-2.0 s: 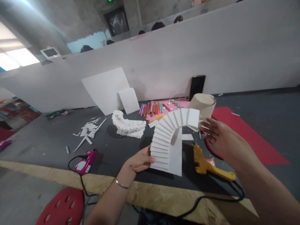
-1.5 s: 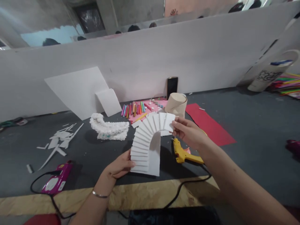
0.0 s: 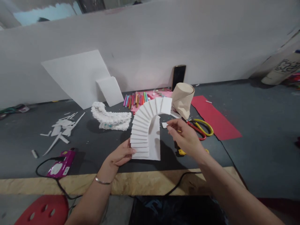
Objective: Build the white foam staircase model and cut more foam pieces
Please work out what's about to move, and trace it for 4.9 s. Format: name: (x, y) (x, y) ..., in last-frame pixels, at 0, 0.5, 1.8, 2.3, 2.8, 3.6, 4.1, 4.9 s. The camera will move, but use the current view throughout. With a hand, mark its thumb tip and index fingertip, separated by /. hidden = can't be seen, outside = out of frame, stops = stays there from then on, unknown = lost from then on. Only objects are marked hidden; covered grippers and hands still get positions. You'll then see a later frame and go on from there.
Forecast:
white foam staircase model: (148, 128) (148, 121) (152, 116) (154, 116) (152, 117) (149, 120) (150, 118) (153, 119)
left hand: (137, 153)/(141, 139) (141, 143)/(144, 131) (147, 137)/(148, 127) (148, 140)/(149, 127) (146, 141)/(147, 127) (148, 146)/(150, 131) stops
right hand: (168, 128)/(167, 125) (158, 139)/(157, 139) (155, 140)/(159, 140) (155, 140)/(159, 140) (159, 133)/(160, 130) (158, 136)/(155, 129) (158, 135)/(157, 130) (157, 137)/(160, 138)

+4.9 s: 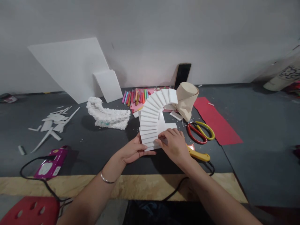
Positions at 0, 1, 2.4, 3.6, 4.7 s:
white foam staircase model: (154, 119) (151, 119) (146, 117) (149, 117) (149, 116)
left hand: (148, 149)/(150, 132) (147, 147)/(148, 131) (141, 143)/(143, 129) (143, 144)/(145, 129) (145, 144)/(147, 130)
right hand: (157, 138)/(160, 139) (163, 134)/(161, 132) (165, 135)/(162, 131) (163, 136)/(159, 134) (160, 140)/(161, 125)

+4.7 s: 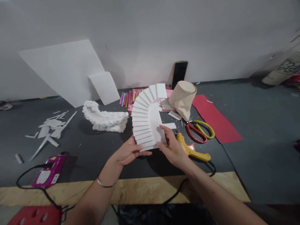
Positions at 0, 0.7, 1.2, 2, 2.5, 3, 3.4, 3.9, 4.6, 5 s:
white foam staircase model: (147, 118) (150, 118) (147, 117) (146, 130) (157, 125) (151, 121) (161, 118) (166, 118) (169, 117) (169, 117)
yellow hot glue gun: (189, 151) (189, 151) (189, 151) (187, 137) (190, 126) stops
small white foam rectangle: (169, 126) (169, 126) (169, 126) (169, 126) (169, 126) (165, 116) hidden hidden hidden hidden
left hand: (144, 147)/(146, 133) (147, 146)/(148, 135) (142, 144)/(142, 135) (137, 159)/(138, 146) (152, 157)/(147, 144) (147, 151)/(143, 139) (157, 147)/(153, 137) (161, 146)/(156, 137) (160, 142)/(160, 136) (159, 141)/(160, 135)
right hand: (159, 142)/(160, 127) (157, 143)/(161, 126) (160, 143)/(163, 124) (193, 142)/(191, 139) (198, 130)/(194, 123) (170, 130)/(162, 126) (171, 141)/(170, 133) (168, 142)/(170, 136) stops

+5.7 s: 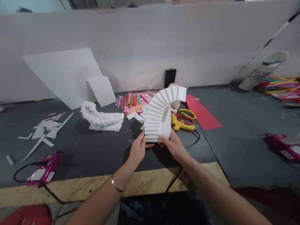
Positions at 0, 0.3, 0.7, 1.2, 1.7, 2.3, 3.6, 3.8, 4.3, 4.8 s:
white foam staircase model: (159, 115) (158, 114) (152, 114) (151, 113) (154, 112) (153, 113) (154, 112) (154, 112) (154, 112) (151, 115)
left hand: (148, 135)/(149, 128) (146, 133)/(148, 131) (144, 133)/(145, 131) (144, 132)/(144, 130) (147, 133)/(145, 131) (146, 133)/(145, 131) (146, 133)/(146, 130) (146, 133)/(146, 131) (146, 133)/(146, 132) (145, 135)/(145, 135)
right hand: (159, 136)/(162, 131) (158, 133)/(160, 130) (154, 130)/(157, 128) (155, 131)/(157, 129) (155, 133)/(159, 129) (154, 133)/(159, 129) (156, 132)/(160, 130) (156, 132)/(160, 130) stops

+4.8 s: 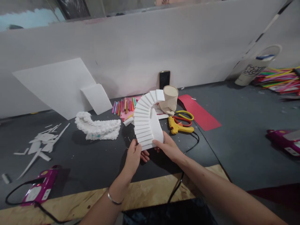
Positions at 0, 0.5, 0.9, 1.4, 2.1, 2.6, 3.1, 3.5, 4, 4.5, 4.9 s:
white foam staircase model: (147, 121) (147, 121) (147, 121) (148, 121) (144, 124) (140, 126) (142, 125) (143, 123) (143, 122) (145, 123) (149, 123)
left hand: (142, 143)/(143, 142) (143, 143)/(143, 143) (143, 143)/(143, 143) (143, 143)/(143, 142) (133, 139)/(133, 135) (135, 138)/(134, 137) (137, 138)/(136, 137) (136, 138)/(135, 136) (136, 138)/(135, 135) (138, 139)/(135, 137) (150, 146)/(149, 146)
right hand: (153, 141)/(156, 135) (153, 141)/(155, 135) (153, 141)/(155, 136) (153, 141)/(155, 136) (152, 144)/(153, 138) (153, 139)/(154, 140) (151, 145)/(153, 139) (150, 147)/(152, 139) (151, 148)/(152, 139) (151, 146)/(153, 138) (154, 141)/(155, 136)

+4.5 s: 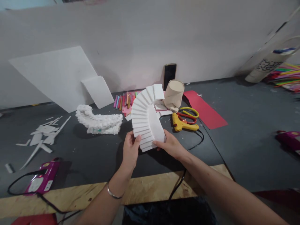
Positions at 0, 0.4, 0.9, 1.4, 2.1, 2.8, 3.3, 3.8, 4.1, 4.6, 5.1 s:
white foam staircase model: (147, 119) (152, 119) (151, 120) (152, 118) (152, 117) (153, 117) (151, 121) (145, 120) (141, 123) (145, 122) (145, 123)
left hand: (140, 135)/(137, 132) (152, 142)/(151, 143) (152, 142)/(153, 145) (151, 140)/(152, 139) (151, 141)/(151, 141) (150, 141)/(149, 138) (136, 135)/(134, 131) (140, 135)/(140, 134) (121, 113)/(118, 105) (136, 96)/(135, 87) (140, 94)/(140, 92)

